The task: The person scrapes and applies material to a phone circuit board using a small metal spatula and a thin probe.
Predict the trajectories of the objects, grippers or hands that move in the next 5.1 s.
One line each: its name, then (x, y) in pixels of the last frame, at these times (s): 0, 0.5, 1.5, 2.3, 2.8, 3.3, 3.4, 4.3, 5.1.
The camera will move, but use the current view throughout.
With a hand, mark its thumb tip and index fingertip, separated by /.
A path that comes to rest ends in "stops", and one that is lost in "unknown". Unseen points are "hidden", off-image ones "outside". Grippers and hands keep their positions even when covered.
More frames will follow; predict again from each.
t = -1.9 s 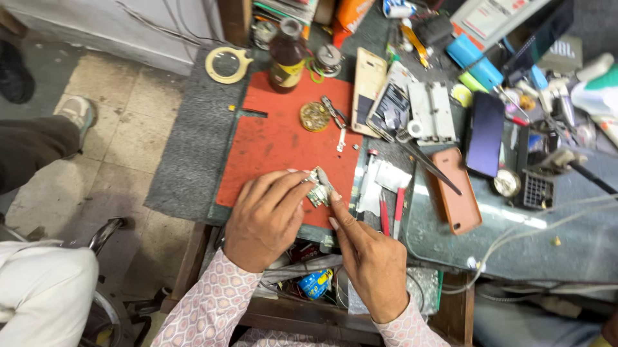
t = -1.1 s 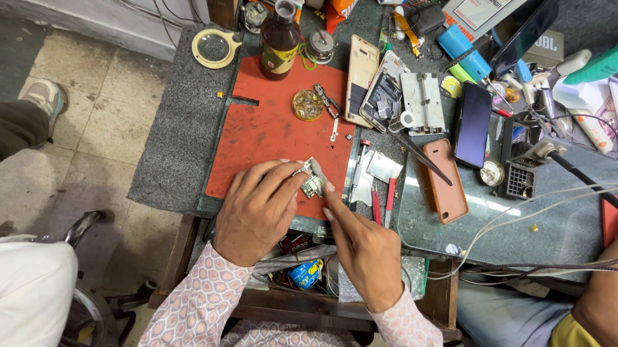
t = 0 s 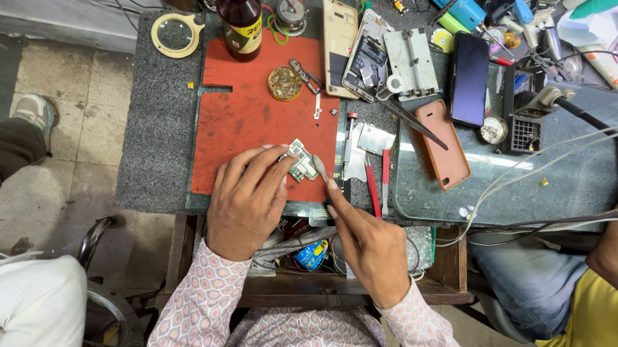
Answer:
small green phone circuit board: (300, 161) (300, 163) (301, 162) (300, 161) (305, 161) (304, 162) (304, 172) stops
slim grey spatula-like brush tool: (327, 179) (319, 172) (326, 183) (321, 179) (328, 180) (361, 134) (357, 141) (336, 158) (337, 163)
left hand: (281, 181)/(291, 154) (282, 179)/(292, 154) (280, 177)/(290, 155) (280, 177)/(291, 153) (285, 177)/(294, 154) (299, 180)/(300, 137) (291, 183)/(306, 137) (315, 203)/(303, 153) (315, 202)/(303, 153)
right hand: (333, 215)/(330, 178) (325, 209)/(322, 172) (334, 220)/(331, 182) (326, 215)/(326, 177) (337, 217)/(335, 178) (372, 158)/(369, 132) (375, 163)/(371, 140) (351, 166)/(348, 152) (353, 166)/(352, 156)

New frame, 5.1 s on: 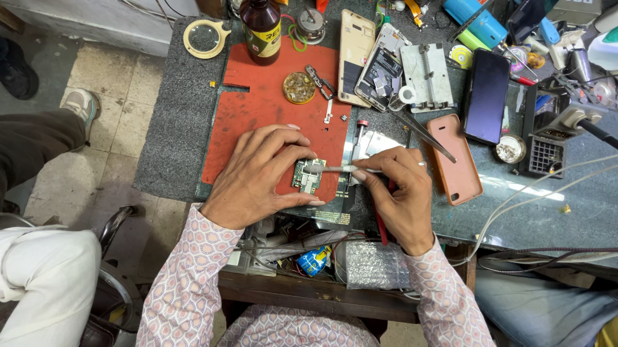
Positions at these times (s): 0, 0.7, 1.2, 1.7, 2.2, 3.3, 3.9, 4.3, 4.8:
red tweezers: (380, 223) (380, 223) (380, 223) (380, 223) hidden (328, 252) hidden hidden hidden
left hand: (316, 206)/(308, 155) (315, 204)/(308, 154) (316, 203)/(307, 155) (343, 226)/(333, 194) (337, 253)/(339, 248) (300, 229)/(300, 230) (303, 228)/(300, 222) (292, 169)/(284, 147) (296, 148)/(279, 84)

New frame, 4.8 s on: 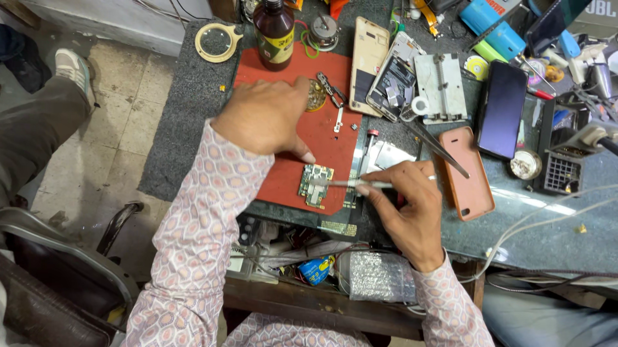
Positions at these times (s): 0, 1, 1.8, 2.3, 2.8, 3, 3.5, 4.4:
slim grey spatula-like brush tool: (350, 183) (345, 190) (348, 193) (347, 194) (351, 185) (352, 189) (357, 186) (366, 174)
left hand: (306, 163)/(292, 97) (304, 175)/(292, 103) (307, 175)/(292, 107) (309, 175)/(296, 102) (309, 176)/(294, 105) (309, 176)/(296, 103) (313, 181)/(303, 93) (308, 179)/(301, 101)
right hand: (361, 189)/(367, 178) (361, 195)/(363, 185) (364, 198)/(367, 191) (361, 199)/(363, 190) (370, 191)/(369, 181) (368, 194)/(368, 184) (374, 191)/(374, 183) (385, 180)/(387, 174)

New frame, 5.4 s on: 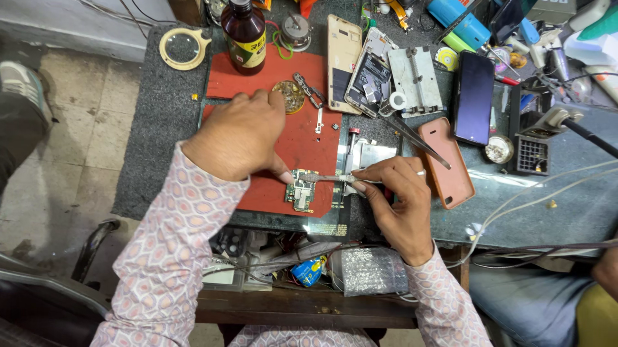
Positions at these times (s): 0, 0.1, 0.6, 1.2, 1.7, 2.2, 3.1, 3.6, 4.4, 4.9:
small green phone circuit board: (301, 190) (301, 191) (307, 193) (310, 194) stops
slim grey spatula-like brush tool: (341, 178) (339, 180) (325, 221) (321, 222) (319, 226) (318, 228) (314, 216) (310, 214) (308, 193) (321, 219)
right hand: (359, 183)/(359, 175) (367, 188)/(358, 178) (329, 263)/(330, 227) (321, 264)/(322, 225) (321, 271)/(324, 232) (320, 273)/(321, 233) (315, 260)/(316, 220) (311, 261)/(310, 221) (313, 234)/(310, 197) (324, 263)/(323, 223)

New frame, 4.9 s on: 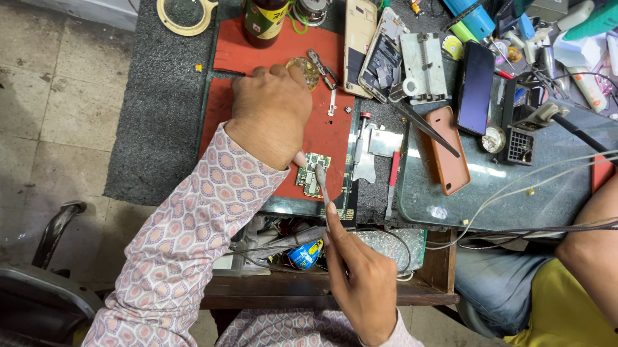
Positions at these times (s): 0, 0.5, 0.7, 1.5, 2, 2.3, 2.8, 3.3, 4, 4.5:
slim grey spatula-like brush tool: (326, 197) (328, 195) (329, 185) (334, 181) (329, 174) (328, 195) (327, 196) (323, 184) (328, 190) (321, 186)
right hand: (327, 241)/(331, 200) (329, 239)/(334, 198) (329, 227)/(333, 189) (333, 221)/(337, 186) (330, 215)/(333, 178) (327, 236)/(332, 196) (329, 240)/(331, 200) (325, 226)/(327, 189) (330, 232)/(333, 195) (326, 229)/(325, 190)

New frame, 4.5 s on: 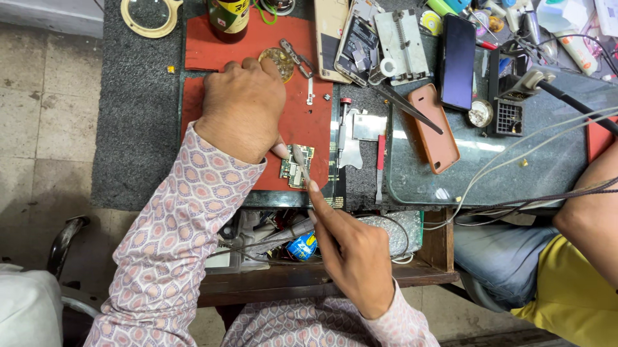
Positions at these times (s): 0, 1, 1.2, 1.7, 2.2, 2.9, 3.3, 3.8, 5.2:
slim grey spatula-like brush tool: (307, 176) (309, 163) (318, 177) (306, 166) (304, 166) (308, 170) (314, 177) (304, 167) (317, 181)
right hand: (316, 219)/(311, 181) (318, 202)/(313, 171) (324, 220)/(322, 183) (315, 207)/(310, 172) (311, 207)/(307, 173) (315, 210)/(312, 177) (322, 218)/(319, 182) (312, 208)/(308, 173) (323, 222)/(322, 186)

